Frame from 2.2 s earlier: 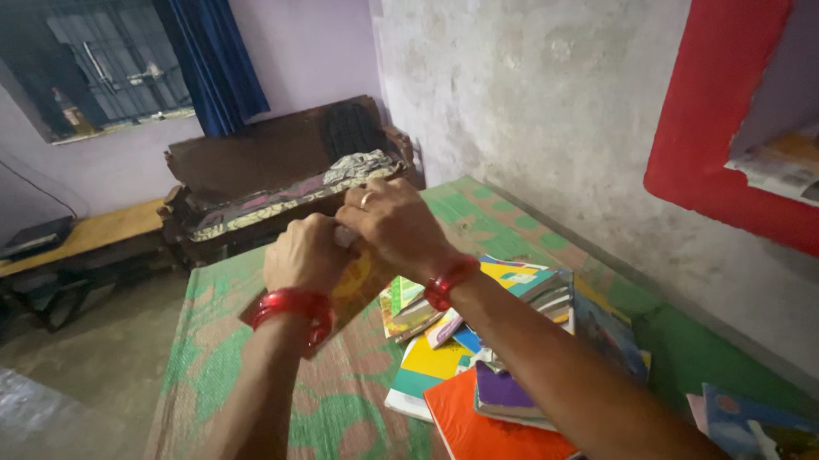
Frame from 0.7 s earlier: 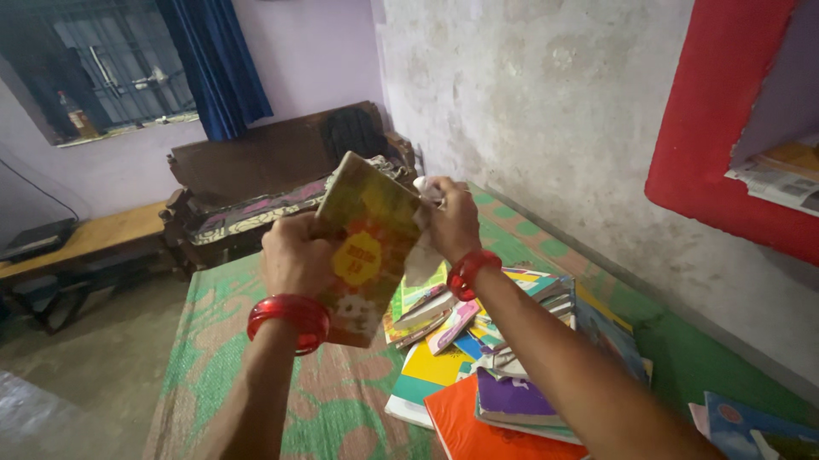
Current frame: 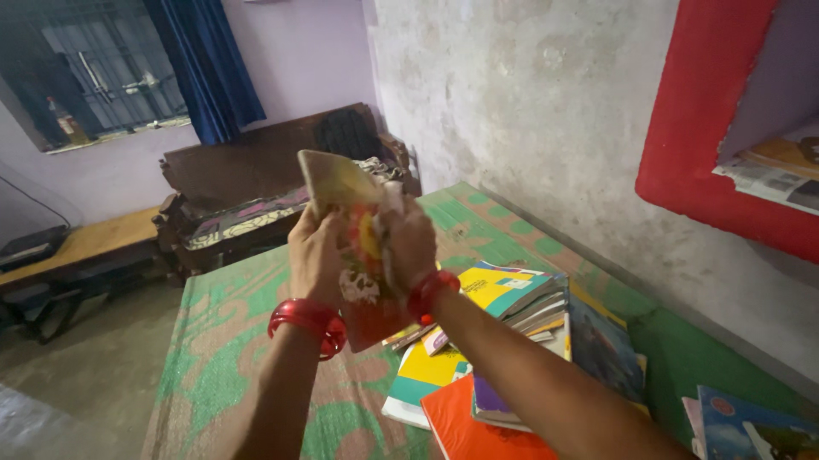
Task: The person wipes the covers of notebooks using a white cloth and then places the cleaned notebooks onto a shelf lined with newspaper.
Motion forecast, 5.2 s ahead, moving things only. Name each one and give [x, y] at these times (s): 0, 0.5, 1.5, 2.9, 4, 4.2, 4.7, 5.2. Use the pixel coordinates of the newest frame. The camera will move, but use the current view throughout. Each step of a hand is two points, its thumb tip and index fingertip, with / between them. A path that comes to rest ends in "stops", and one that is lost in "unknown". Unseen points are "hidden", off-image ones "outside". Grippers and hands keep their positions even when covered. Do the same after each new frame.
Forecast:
white cloth: [392, 204] [403, 255] [414, 222] [467, 243] [738, 396] [625, 353] [574, 323] [520, 302]
olive green notebook with yellow and orange emblem: [361, 249] [354, 245] [369, 254] [429, 254] outside stops
yellow and blue notebook with sea turtle cover: [604, 342] [604, 342] [604, 342] [604, 342] [604, 342] [604, 342] [610, 319] [554, 300]
left hand: [336, 213]/[344, 196] [320, 213]/[329, 198] [322, 239]/[327, 219] [387, 233]/[382, 214] [677, 385]/[651, 378] [587, 330]/[571, 326] [570, 337]/[563, 340] [506, 302]/[498, 299]
right hand: [385, 201]/[373, 204] [392, 194]/[381, 207] [408, 204]/[395, 184] [466, 221]/[459, 223] [681, 353]/[680, 345] [636, 338]/[632, 327] [581, 320]/[580, 314] [526, 278]/[524, 277]

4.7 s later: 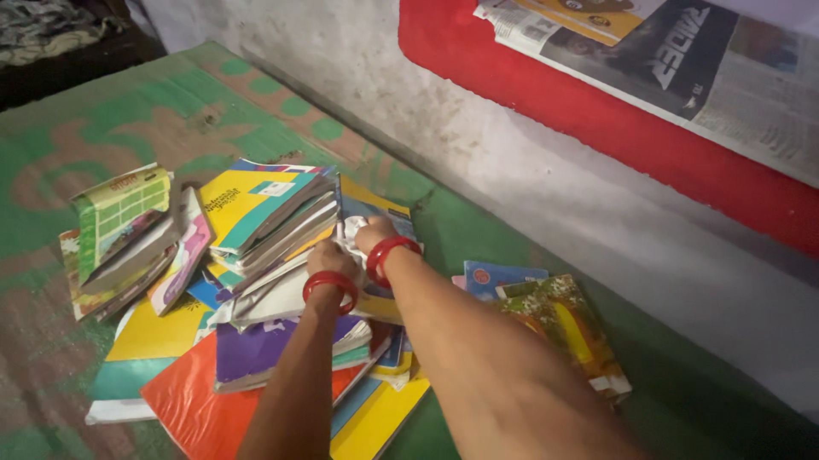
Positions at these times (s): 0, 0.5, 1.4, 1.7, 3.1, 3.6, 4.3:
white cloth: [351, 236] [265, 234] outside outside outside outside outside
yellow and blue notebook with sea turtle cover: [377, 236] [288, 241] outside outside outside outside outside
left hand: [346, 255]/[341, 258] [242, 239]/[232, 235] outside outside outside outside outside
right hand: [356, 231]/[357, 223] [266, 199]/[267, 196] outside outside outside outside outside

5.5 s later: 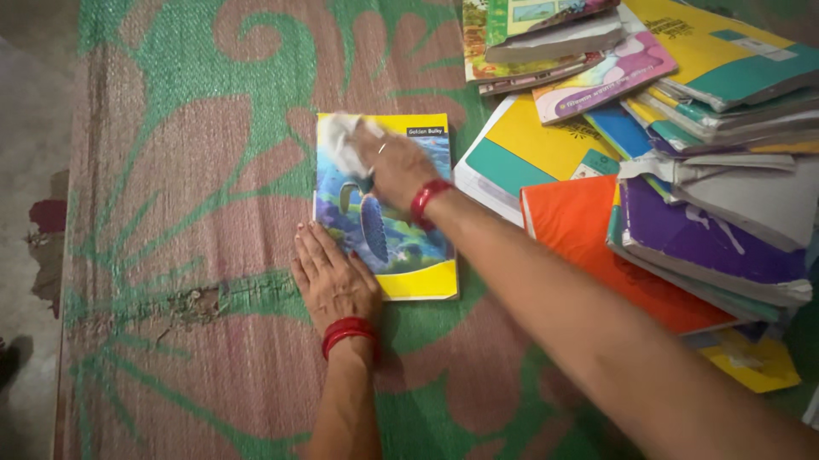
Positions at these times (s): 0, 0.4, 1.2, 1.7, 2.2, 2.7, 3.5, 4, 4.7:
white cloth: [343, 143] [331, 226] [343, 200] [346, 236] [384, 161] [385, 140] [336, 193] [389, 126] [394, 212]
left hand: [351, 253]/[310, 223] [355, 252]/[311, 223] [351, 249]/[312, 217] [355, 244]/[311, 221] [352, 252]/[312, 220] [355, 251]/[317, 219] [356, 253]/[319, 223] [359, 253]/[317, 223] [351, 226]/[334, 206]
right hand: [368, 170]/[343, 136] [360, 260]/[337, 221] [384, 238]/[348, 195] [383, 275]/[355, 235] [411, 195]/[392, 150] [395, 171]/[389, 130] [369, 216]/[349, 181] [398, 154]/[395, 116] [411, 229]/[400, 206]

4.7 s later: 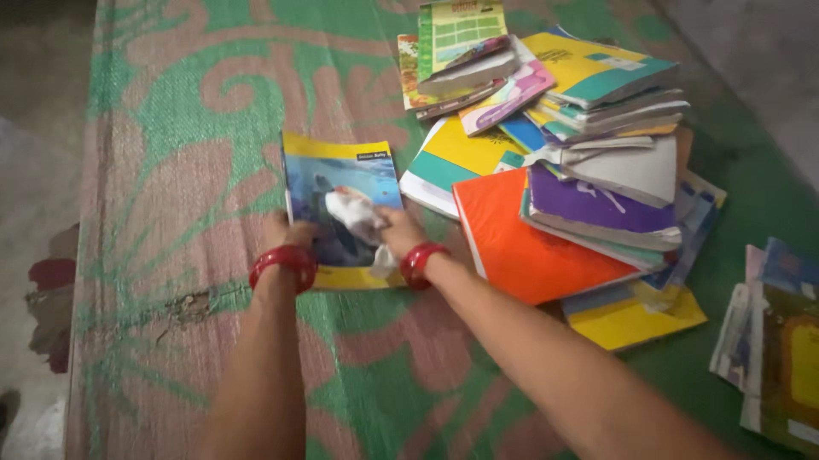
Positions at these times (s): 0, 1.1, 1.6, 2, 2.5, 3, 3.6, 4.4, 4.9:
white cloth: [358, 217] [303, 262] [319, 204] [345, 178] [305, 186] [290, 253] [299, 266] [330, 191] [291, 242]
yellow and blue notebook with sea turtle cover: [343, 211] [356, 217] [351, 219] [352, 226] [352, 223] stops
left hand: [319, 227]/[305, 213] [345, 300]/[285, 239] [348, 311]/[279, 234] [347, 315]/[278, 240] [351, 308]/[271, 240] [344, 309]/[291, 246] [344, 308]/[290, 238] [346, 316]/[272, 238] [345, 313]/[283, 244]
right hand: [373, 231]/[363, 212] [343, 281]/[324, 256] [341, 238]/[342, 218] [363, 206]/[363, 182] [319, 221]/[328, 190] [326, 300]/[301, 254] [330, 292]/[308, 260] [342, 222]/[350, 200] [314, 276]/[301, 241]

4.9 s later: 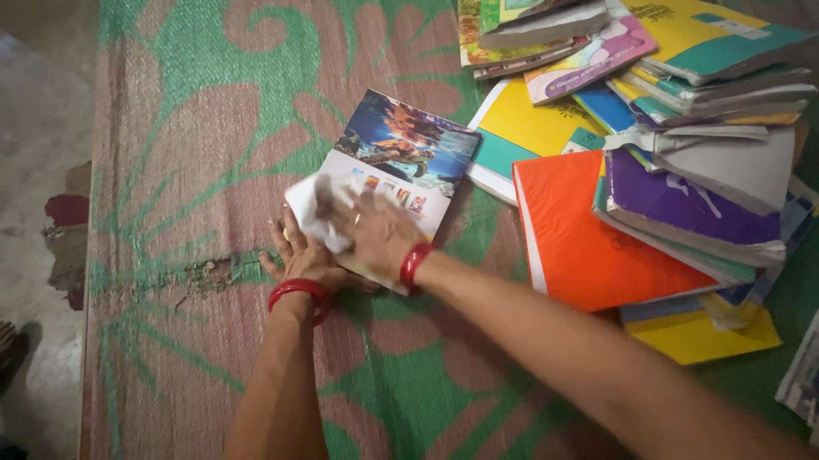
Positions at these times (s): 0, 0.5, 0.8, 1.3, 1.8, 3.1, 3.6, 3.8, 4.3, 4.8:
white cloth: [320, 210] [356, 194] [338, 148] [327, 222] [422, 144] [421, 129] [358, 171] [415, 136] [370, 162] [383, 216]
yellow and blue notebook with sea turtle cover: [388, 189] [385, 189] [388, 192] [386, 190] [380, 195] [385, 194] [385, 194] [382, 195] [388, 194] [386, 206]
left hand: [371, 287]/[310, 210] [377, 287]/[299, 205] [376, 291]/[300, 206] [368, 280]/[313, 204] [375, 291]/[296, 206] [379, 292]/[299, 205] [376, 293]/[310, 212] [377, 291]/[297, 207] [378, 291]/[302, 206] [351, 262]/[302, 221]
right hand: [342, 247]/[329, 209] [372, 238]/[370, 216] [346, 189]/[350, 156] [353, 249]/[341, 213] [415, 184]/[423, 152] [414, 167]/[423, 134] [366, 211]/[373, 179] [409, 176]/[416, 140] [393, 199]/[382, 171] [401, 251]/[390, 235]

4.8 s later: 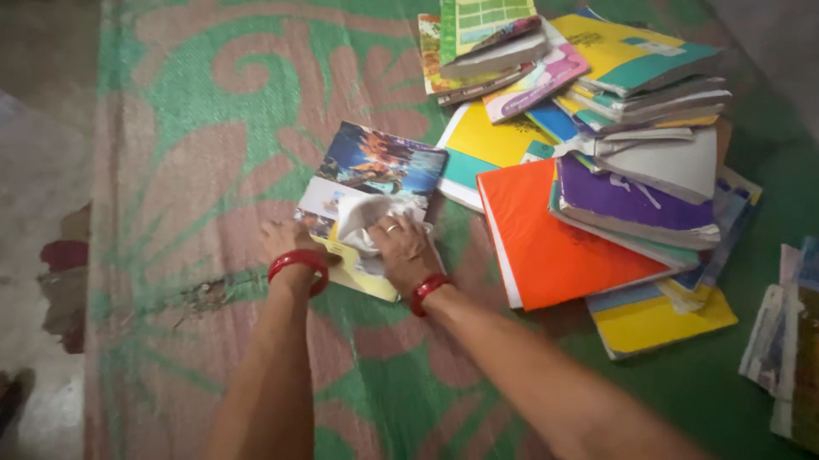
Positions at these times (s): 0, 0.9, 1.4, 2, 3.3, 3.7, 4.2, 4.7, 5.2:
white cloth: [366, 218] [412, 158] [346, 180] [447, 163] outside outside outside outside outside
yellow and blue notebook with sea turtle cover: [369, 211] [344, 180] [357, 196] [384, 205] [418, 32] [430, 21] [497, 3] outside outside
left hand: [339, 264]/[293, 229] [309, 161]/[284, 149] [340, 215]/[337, 202] [368, 206]/[367, 200] outside outside outside outside outside
right hand: [383, 249]/[373, 236] [421, 159]/[434, 122] [358, 205]/[337, 153] [461, 162]/[444, 139] outside outside outside outside outside

